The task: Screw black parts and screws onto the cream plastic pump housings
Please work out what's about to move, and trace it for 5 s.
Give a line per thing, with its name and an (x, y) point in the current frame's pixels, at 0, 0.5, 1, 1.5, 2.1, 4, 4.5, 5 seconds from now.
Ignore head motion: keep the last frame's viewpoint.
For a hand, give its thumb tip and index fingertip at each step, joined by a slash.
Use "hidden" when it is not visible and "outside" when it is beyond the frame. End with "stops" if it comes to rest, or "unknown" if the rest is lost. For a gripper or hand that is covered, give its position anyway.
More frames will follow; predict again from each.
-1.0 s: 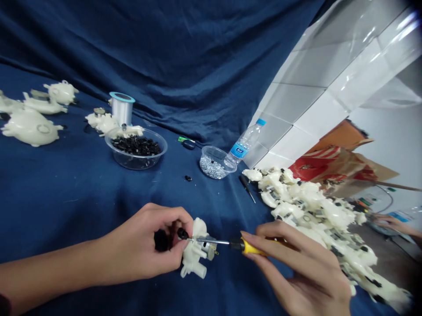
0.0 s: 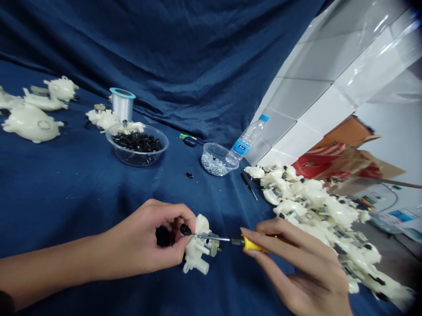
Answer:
yellow-handled screwdriver: (247, 243) (247, 247) (248, 248) (251, 247) (252, 247) hidden (237, 225) (222, 242)
small black plastic part: (185, 230) (187, 230) (186, 232) (186, 232) (186, 232) (189, 222) stops
left hand: (188, 238)/(194, 238) (188, 239)/(197, 239) (188, 240)/(194, 240) (188, 239)/(193, 241) (190, 240)/(193, 241) (196, 234)/(196, 228) stops
right hand: (253, 244)/(243, 232) (257, 250)/(255, 247) (262, 248)/(258, 245) (261, 248)/(260, 244) (265, 250)/(262, 248) unknown

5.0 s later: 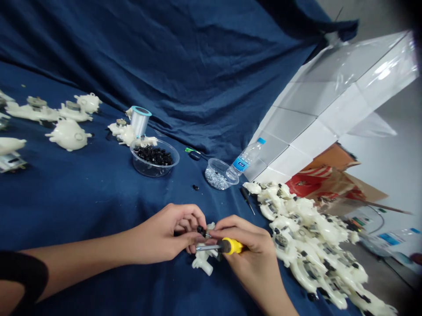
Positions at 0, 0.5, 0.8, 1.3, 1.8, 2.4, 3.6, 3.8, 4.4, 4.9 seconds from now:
yellow-handled screwdriver: (229, 247) (229, 244) (229, 239) (243, 230) (253, 262) (249, 259) (262, 265) (258, 260) (260, 264) (260, 267)
cream plastic pump housing: (205, 252) (206, 254) (206, 253) (208, 250) (208, 249) (208, 249) (217, 260) (215, 258) stops
small black plastic part: (201, 230) (201, 229) (199, 230) (200, 232) (200, 231) (199, 231) (205, 240) (202, 238) stops
left hand: (208, 238)/(204, 233) (208, 242)/(206, 238) (205, 241)/(206, 237) (203, 241)/(207, 238) (204, 240)/(207, 237) (204, 241)/(207, 238) (216, 254)/(208, 250) (216, 253)/(208, 247) (212, 250)/(209, 245) (210, 248)/(209, 245)
right hand: (213, 238)/(206, 237) (210, 237)/(206, 240) (201, 240)/(211, 242) (230, 235)/(225, 227) (258, 268)/(250, 258) (257, 265)/(248, 254) (274, 274)/(265, 264) (275, 275)/(261, 261) (276, 275)/(273, 280) (266, 275)/(269, 281)

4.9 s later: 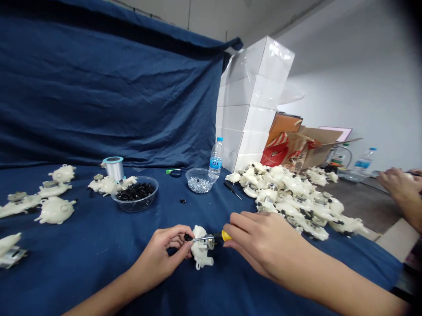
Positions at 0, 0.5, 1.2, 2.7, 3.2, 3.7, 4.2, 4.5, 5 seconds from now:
right hand: (230, 240)/(234, 243) (230, 240)/(227, 240) (226, 243)/(225, 241) (227, 246)/(225, 243) (226, 244)/(224, 239) (229, 248)/(221, 239) (228, 246)/(223, 240) (231, 248)/(226, 246) (232, 246)/(224, 242)

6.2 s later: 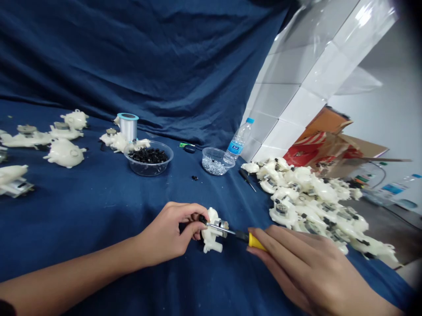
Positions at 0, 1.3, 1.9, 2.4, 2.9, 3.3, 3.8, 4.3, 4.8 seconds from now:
yellow-handled screwdriver: (253, 240) (254, 243) (255, 248) (256, 250) (258, 249) (264, 257) (263, 259) (261, 258) (264, 268)
cream plastic pump housing: (213, 231) (214, 231) (214, 233) (213, 233) (213, 232) (216, 237) (215, 239) (214, 241) (214, 246)
small black plastic part: (202, 219) (203, 219) (205, 221) (204, 223) (205, 223) (208, 228) (207, 228) (205, 229) (209, 236)
small silver screw: (208, 224) (209, 224) (210, 227) (210, 228) (211, 228) (214, 233) (212, 233) (212, 235) (215, 241)
left hand: (204, 223)/(211, 227) (204, 223)/(212, 227) (204, 225)/(213, 231) (205, 224)/(213, 232) (206, 224)/(214, 233) (208, 228)/(217, 238) (206, 228)/(216, 238) (207, 230)/(216, 241) (206, 235)/(218, 251)
right hand: (268, 248)/(252, 243) (254, 244)/(248, 249) (250, 245)/(250, 260) (251, 252)/(252, 266) (257, 252)/(251, 249) (260, 266)/(250, 249) (252, 263)/(249, 259) (248, 261)/(252, 267) (246, 259)/(276, 301)

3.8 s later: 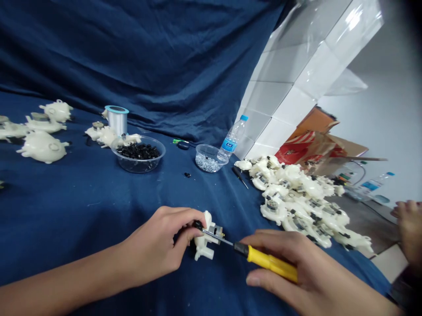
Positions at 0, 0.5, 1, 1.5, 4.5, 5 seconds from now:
yellow-handled screwdriver: (253, 255) (251, 254) (254, 263) (258, 268) (298, 215) (289, 206)
cream plastic pump housing: (273, 208) (273, 208) (273, 208) (273, 208) (286, 219) (256, 211)
small black plastic part: (198, 225) (197, 226) (200, 233) (204, 233) hidden hidden
small silver screw: (203, 230) (203, 231) (206, 238) (210, 237) hidden hidden
left hand: (197, 225)/(207, 235) (198, 227)/(207, 238) (197, 232)/(209, 248) (203, 235)/(213, 243) (229, 220)/(225, 215) (203, 215)/(199, 203)
right hand: (243, 259)/(240, 255) (239, 257)/(243, 263) (237, 255)/(265, 296) (246, 246)/(267, 294) (294, 219)/(295, 214) (263, 209)/(261, 202)

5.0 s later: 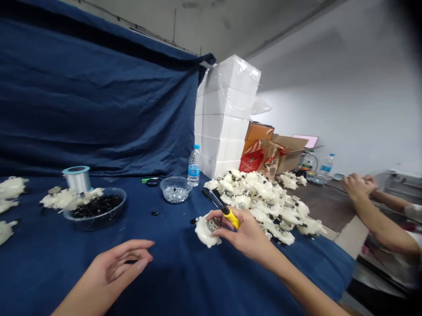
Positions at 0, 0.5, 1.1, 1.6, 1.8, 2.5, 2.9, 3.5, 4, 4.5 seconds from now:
yellow-handled screwdriver: (230, 216) (174, 233) (178, 178) (184, 174) (186, 175) (199, 174) (196, 204) (193, 224) (196, 234) (194, 239)
cream plastic pump housing: (209, 229) (143, 277) (143, 269) (147, 271) stops
small black plastic part: hidden hidden hidden hidden hidden hidden hidden (159, 247) (162, 256) (162, 257)
left hand: (150, 253)/(154, 240) (149, 274)/(158, 250) (149, 273)/(158, 254) (119, 189)/(119, 188) (122, 193)/(120, 189) (133, 186)/(132, 185) (163, 234)/(160, 223) (162, 253)/(160, 241) (165, 262)/(165, 251) (164, 264)/(163, 258)
right hand: (210, 226)/(210, 220) (154, 256)/(153, 246) (173, 184)/(176, 180) (178, 177)/(181, 174) (178, 174)/(181, 172) (185, 172)/(184, 172) (178, 206)/(177, 211) (164, 254)/(189, 241) (170, 249)/(194, 250) (168, 250)/(189, 258)

